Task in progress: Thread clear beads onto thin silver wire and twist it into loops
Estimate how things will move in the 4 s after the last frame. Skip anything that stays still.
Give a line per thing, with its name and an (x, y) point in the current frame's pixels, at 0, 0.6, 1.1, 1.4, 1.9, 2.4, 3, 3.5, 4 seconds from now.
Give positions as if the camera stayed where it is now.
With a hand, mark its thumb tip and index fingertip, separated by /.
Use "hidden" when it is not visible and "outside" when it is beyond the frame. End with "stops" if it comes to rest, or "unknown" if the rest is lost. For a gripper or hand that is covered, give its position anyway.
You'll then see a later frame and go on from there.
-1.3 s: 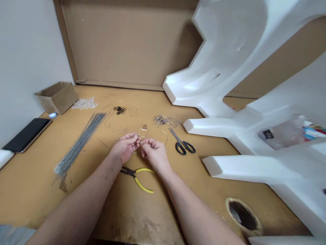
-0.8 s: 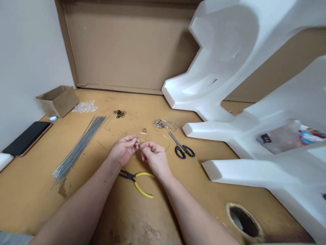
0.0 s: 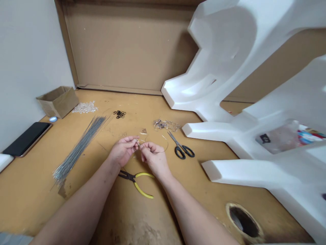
right hand: (141, 145)/(141, 150) (141, 146)/(141, 150) (141, 145)/(141, 150) (141, 145)/(141, 151) (142, 145)/(141, 150) (143, 144)/(143, 149) (142, 147)/(141, 151) (141, 144)/(141, 150) (137, 142)/(136, 145)

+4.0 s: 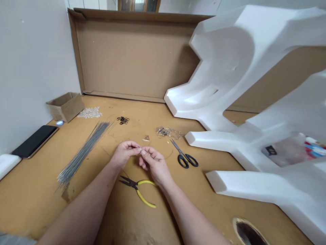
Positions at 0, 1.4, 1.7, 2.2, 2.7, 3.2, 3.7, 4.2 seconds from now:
small clear bead: hidden hidden hidden (133, 130) (137, 146) stops
left hand: (143, 149)/(139, 148) (102, 114)/(102, 114) (104, 116)/(103, 115) (131, 130)/(132, 128) (136, 148)/(139, 144) (135, 146)/(136, 145) stops
right hand: (141, 149)/(140, 152) (145, 149)/(145, 152) (146, 149)/(145, 151) (149, 149)/(148, 152) (147, 152)/(147, 156) (143, 154)/(143, 157) stops

